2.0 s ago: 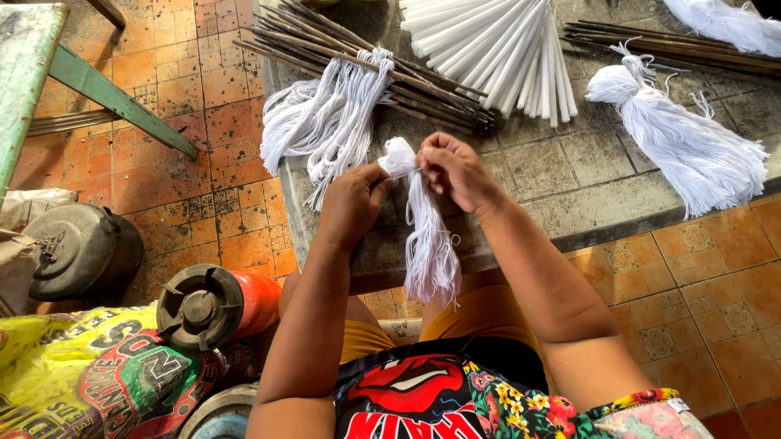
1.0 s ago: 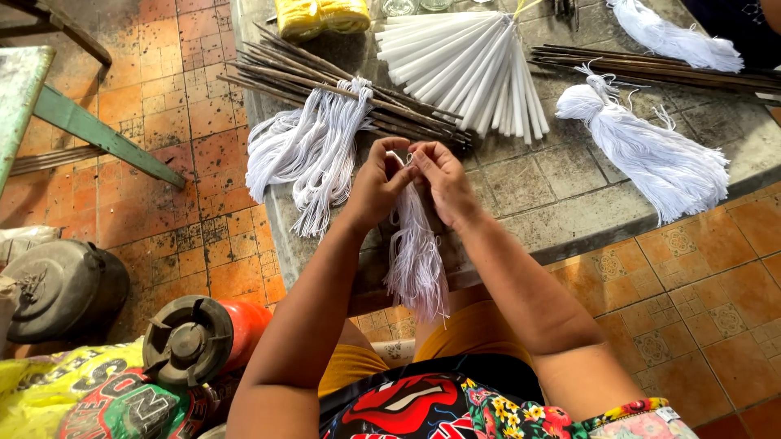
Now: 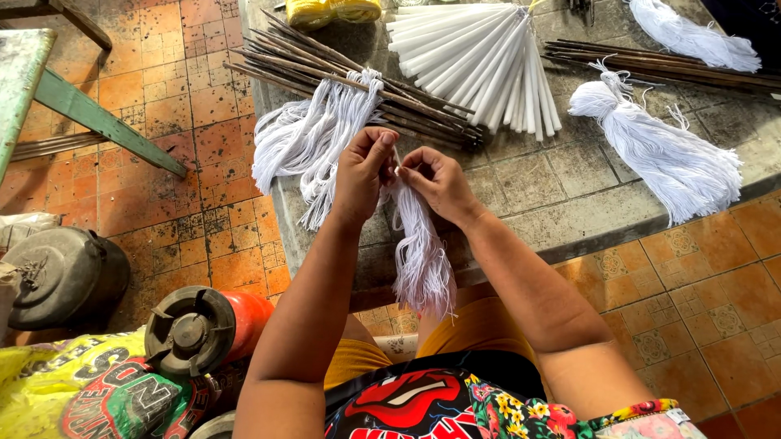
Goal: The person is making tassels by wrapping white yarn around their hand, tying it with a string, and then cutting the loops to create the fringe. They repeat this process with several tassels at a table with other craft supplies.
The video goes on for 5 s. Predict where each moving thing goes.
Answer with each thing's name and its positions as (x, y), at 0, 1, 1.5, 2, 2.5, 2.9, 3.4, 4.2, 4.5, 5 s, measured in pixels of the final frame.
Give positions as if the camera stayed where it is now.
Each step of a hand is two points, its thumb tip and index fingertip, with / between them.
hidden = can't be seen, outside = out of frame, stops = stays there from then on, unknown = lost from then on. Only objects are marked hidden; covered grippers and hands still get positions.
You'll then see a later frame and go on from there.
left hand: (388, 135)/(393, 137) (405, 154)/(401, 164) (407, 157)/(405, 160) (409, 162)/(405, 157) (408, 172)/(411, 166) (407, 159)/(403, 163) (405, 169)/(406, 167) stops
right hand: (392, 172)/(395, 170) (399, 158)/(402, 160) (399, 161)/(401, 162) (403, 160)/(402, 160) (402, 173)/(403, 170) (403, 169)/(401, 169) (408, 164)/(406, 166) (408, 168)/(415, 165) (409, 169)/(415, 170) (411, 172)/(419, 172)

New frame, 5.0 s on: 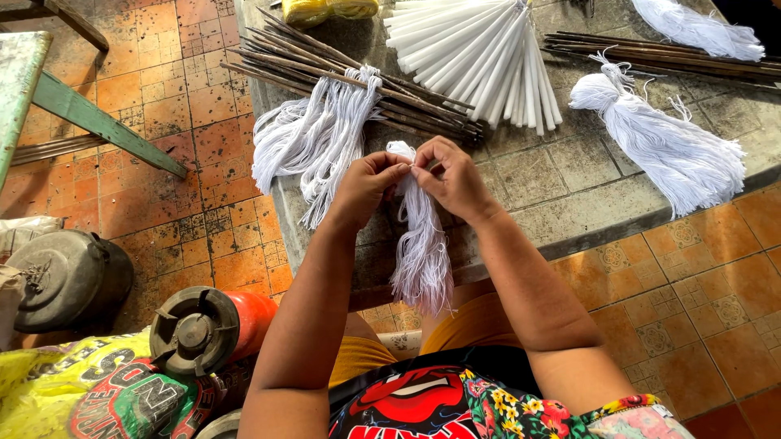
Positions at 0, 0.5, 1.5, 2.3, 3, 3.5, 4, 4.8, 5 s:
small white yarn bundle: (421, 222) (418, 213) (432, 151) (493, 166) (511, 159) (496, 152) (506, 151) outside (593, 145)
left hand: (411, 165)/(410, 165) (393, 145)/(395, 144) (370, 117)/(361, 126) (438, 165)/(430, 159) (443, 161)/(434, 153) (441, 152)/(436, 146) (443, 149)/(434, 140) (428, 130)/(424, 130) (421, 127)/(419, 130)
right hand: (412, 170)/(420, 170) (417, 158)/(421, 161) (465, 182)/(454, 142) (495, 163)/(500, 154) (638, 148)/(638, 133) (552, 158)/(545, 154) (483, 171)/(498, 120) (741, 55)/outside (516, 147)/(552, 71)

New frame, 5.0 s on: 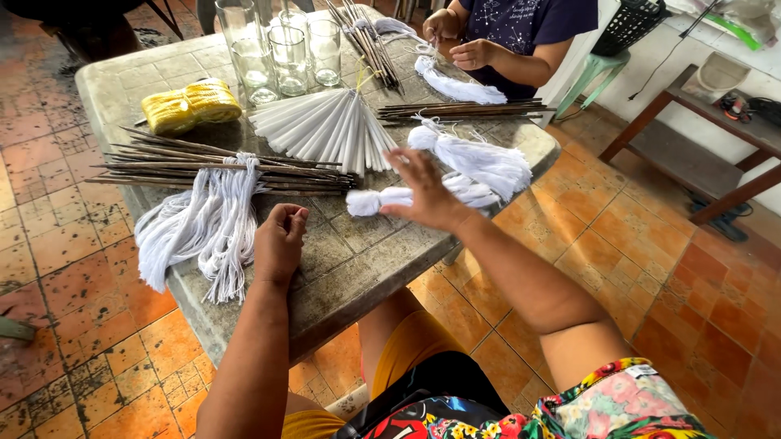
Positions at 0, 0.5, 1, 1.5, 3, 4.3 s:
left hand: (304, 213)/(303, 216) (307, 213)/(307, 217) (306, 209)/(303, 212) (331, 255)/(340, 254) outside (360, 223)/(362, 219)
right hand: (384, 208)/(387, 150) (365, 219)/(369, 184) (365, 208)/(370, 178) (370, 205)/(372, 177) (372, 197)/(374, 175) (380, 211)/(370, 194)

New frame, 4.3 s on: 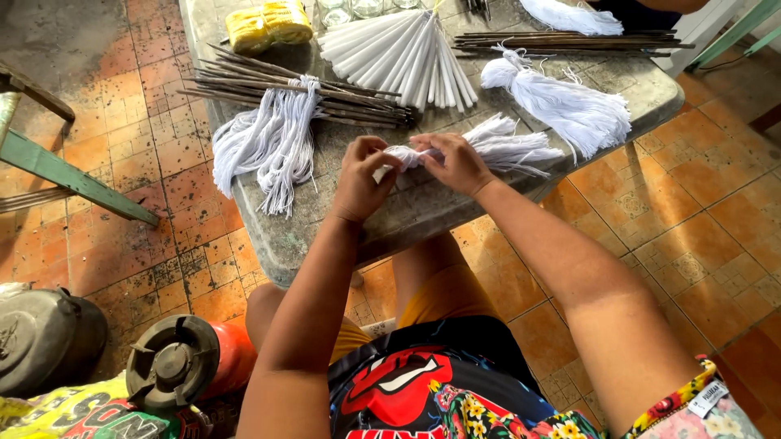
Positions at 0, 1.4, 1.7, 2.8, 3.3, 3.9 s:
small white yarn bundle: (476, 150) (496, 152) stops
white yarn strand: hidden (380, 156) (376, 158) (361, 164) (376, 163) (390, 162)
left hand: (395, 170)/(396, 167) (333, 138)/(341, 135) (356, 139)/(362, 139) (285, 143)/(287, 124) (403, 165)/(398, 143) (351, 174)/(353, 175)
right hand: (418, 161)/(411, 142) (408, 153)/(405, 148) (358, 168)/(357, 163) (387, 146)/(382, 145) (380, 158)/(379, 162) (427, 137)/(428, 141)

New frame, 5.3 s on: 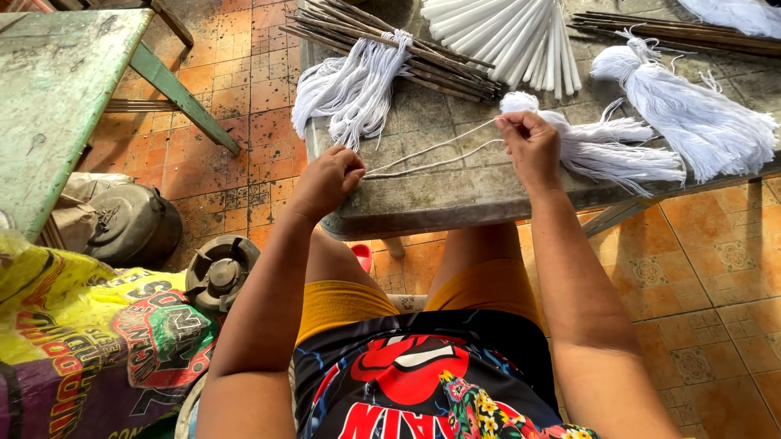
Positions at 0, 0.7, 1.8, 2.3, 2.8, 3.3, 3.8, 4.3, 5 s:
white yarn strand: (433, 156) (433, 134) (469, 115) (481, 137) (468, 111) (469, 111) (478, 112) (473, 133) (585, 118)
left hand: (362, 176)/(359, 172) (342, 153)/(339, 150) (469, 112)/(468, 113) (481, 135)/(480, 127) (461, 113)/(459, 111) (465, 110)/(462, 116) (474, 110)/(473, 107) (472, 114)/(470, 110) (485, 128)/(486, 123)
right hand: (498, 119)/(497, 119) (538, 113)/(530, 124) (476, 111)/(476, 111) (472, 120)/(471, 130) (470, 119)/(470, 116) (472, 115)/(477, 110) (500, 100)/(490, 108) (459, 161)/(458, 153) (555, 137)/(571, 110)

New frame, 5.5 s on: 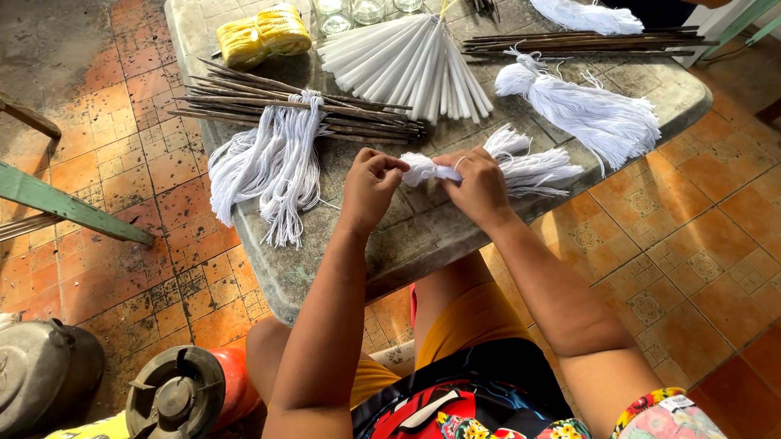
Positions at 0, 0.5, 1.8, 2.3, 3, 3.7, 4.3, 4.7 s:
small white yarn bundle: (492, 168) (493, 173) (546, 145) stops
white yarn strand: (459, 163) (458, 170) (465, 174) (474, 172) stops
white yarn strand: hidden hidden (412, 153) (429, 151) (414, 167) stops
left hand: (401, 170)/(406, 168) (411, 169)/(410, 168) (253, 140)/(262, 129) (386, 163)/(385, 174) (348, 163)/(351, 160) (347, 153)/(346, 155) (354, 151)/(350, 154) (355, 163)/(351, 164)
right hand: (441, 176)/(435, 164) (436, 180)/(431, 169) (459, 141)/(459, 144) (473, 122)/(475, 125) (483, 122)/(481, 127) stops

